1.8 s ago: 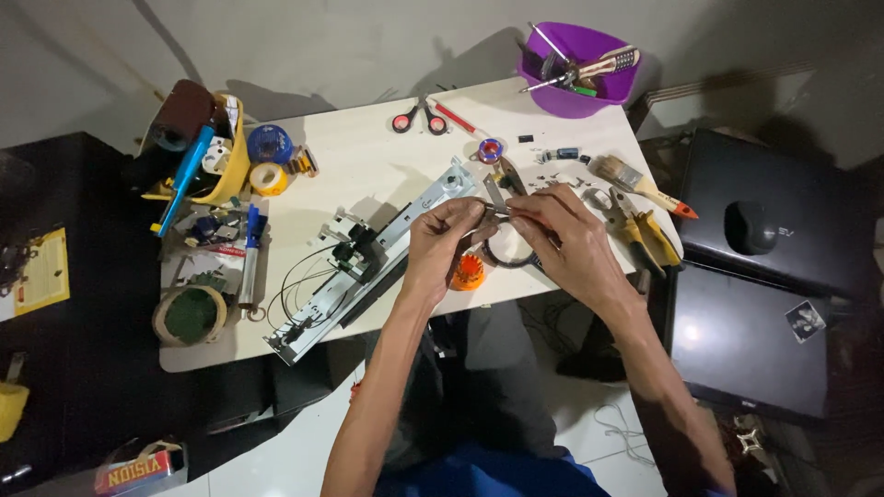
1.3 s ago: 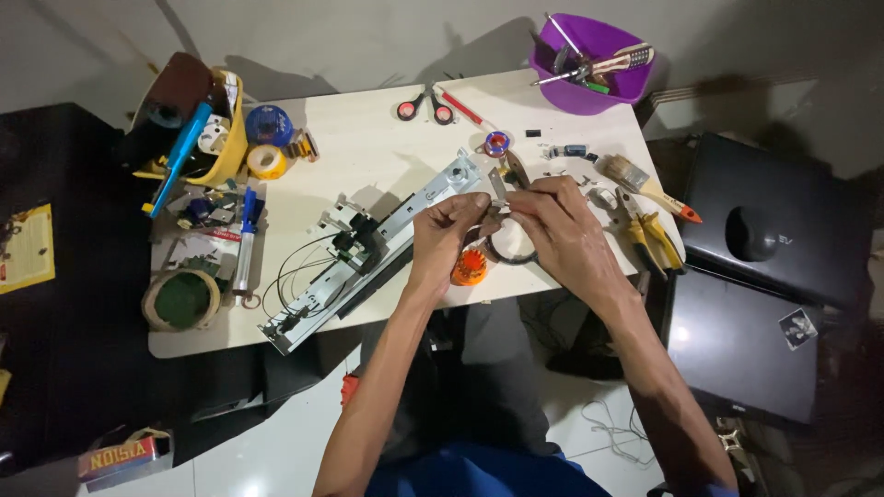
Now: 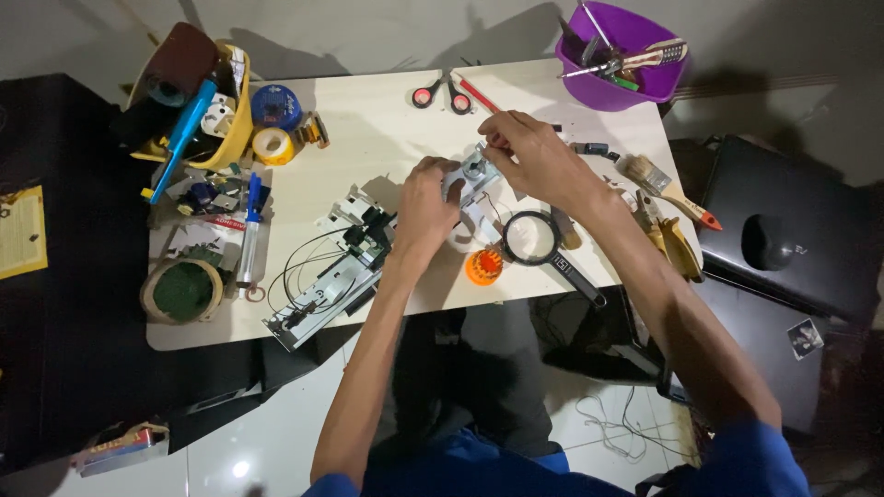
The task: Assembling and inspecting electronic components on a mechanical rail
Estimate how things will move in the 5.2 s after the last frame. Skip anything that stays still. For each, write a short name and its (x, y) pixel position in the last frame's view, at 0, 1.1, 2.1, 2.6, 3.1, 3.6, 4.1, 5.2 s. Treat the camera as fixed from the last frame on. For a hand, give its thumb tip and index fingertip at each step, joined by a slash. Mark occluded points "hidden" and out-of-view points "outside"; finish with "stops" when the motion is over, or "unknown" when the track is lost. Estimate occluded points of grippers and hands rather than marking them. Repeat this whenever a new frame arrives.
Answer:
left hand: (459, 182)/(458, 166) (463, 175)/(478, 162) (467, 174)/(475, 162) (469, 172)/(477, 159) (473, 175)/(479, 162) (479, 171)/(480, 165) stops
right hand: (491, 152)/(484, 136) (493, 151)/(481, 135) (495, 153)/(487, 135) (490, 152)/(490, 141) (487, 155)/(498, 146) (501, 163)/(497, 149) (499, 162)/(497, 154) (505, 159)/(495, 147)

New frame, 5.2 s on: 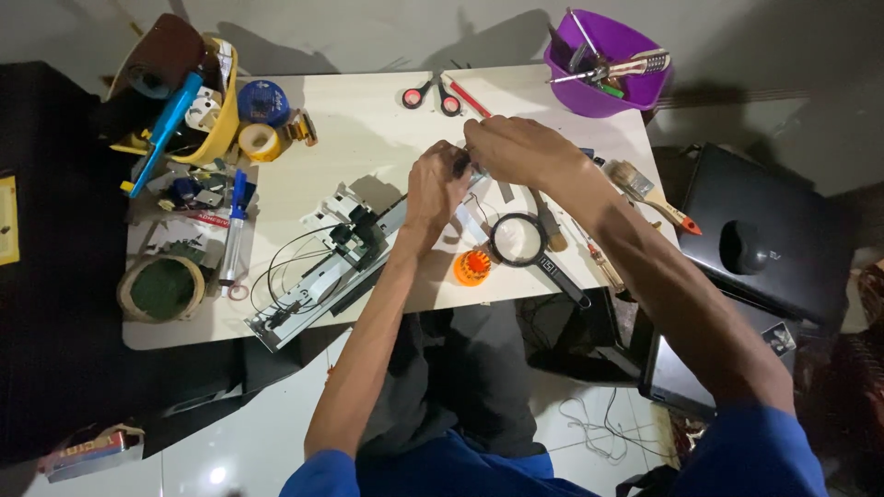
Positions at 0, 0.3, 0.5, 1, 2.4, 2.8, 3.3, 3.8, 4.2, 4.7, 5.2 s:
right hand: (492, 158)/(482, 146) (480, 162)/(473, 150) (482, 166)/(478, 152) (476, 152)/(478, 146) (469, 156)/(486, 155) (474, 159)/(488, 143) (467, 156)/(477, 157) (467, 154)/(481, 152) (469, 152)/(477, 158) (469, 153)/(475, 152) (476, 160)/(480, 146)

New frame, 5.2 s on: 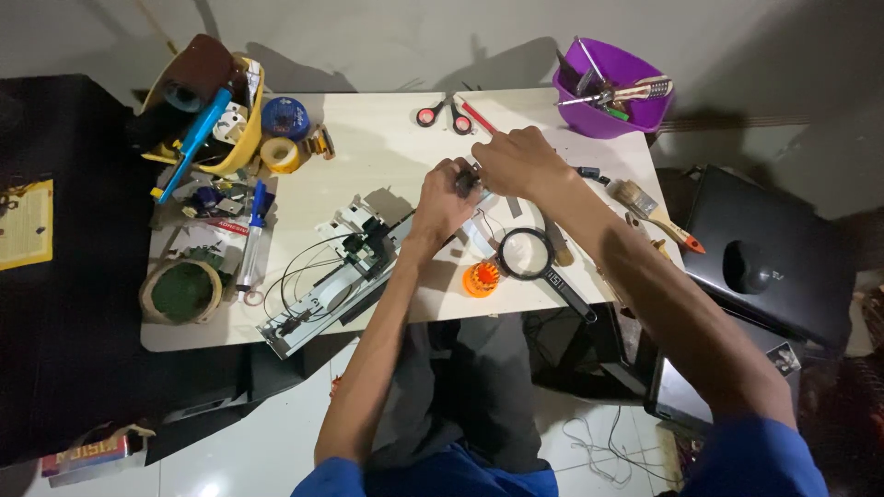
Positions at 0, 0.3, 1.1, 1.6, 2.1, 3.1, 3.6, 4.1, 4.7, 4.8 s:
right hand: (486, 174)/(490, 161) (489, 177)/(494, 175) (486, 177)/(487, 166) (488, 176)/(489, 168) (486, 171)/(480, 168) (482, 179)/(480, 169) (486, 174)/(481, 169) (483, 172)/(477, 171) stops

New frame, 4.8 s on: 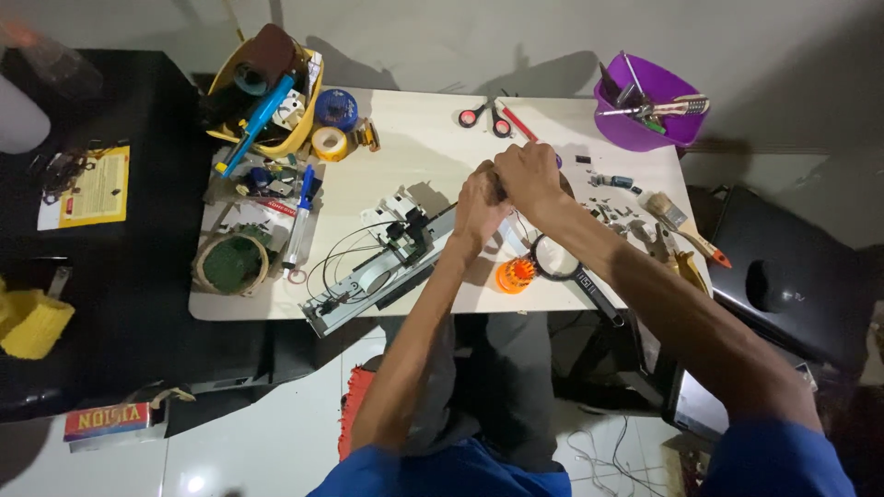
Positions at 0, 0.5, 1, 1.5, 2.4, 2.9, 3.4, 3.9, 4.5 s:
right hand: (518, 172)/(512, 177) (518, 169)/(515, 175) (520, 170)/(517, 177) (520, 179)/(522, 173) (530, 169)/(525, 160) (524, 183)/(531, 183) (566, 176)/(573, 185) (610, 253)/(608, 256) (556, 204)/(556, 161)

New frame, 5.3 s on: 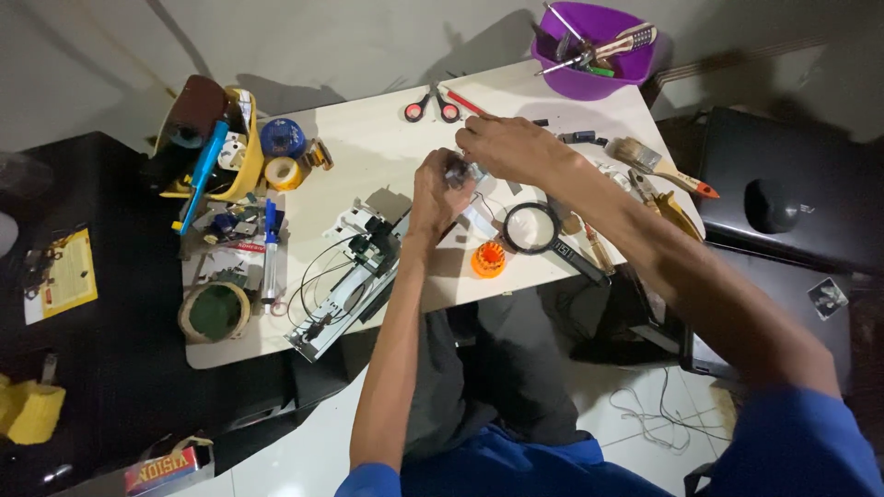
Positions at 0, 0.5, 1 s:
right hand: (476, 153)/(473, 149) (478, 156)/(480, 149) (483, 152)/(459, 119)

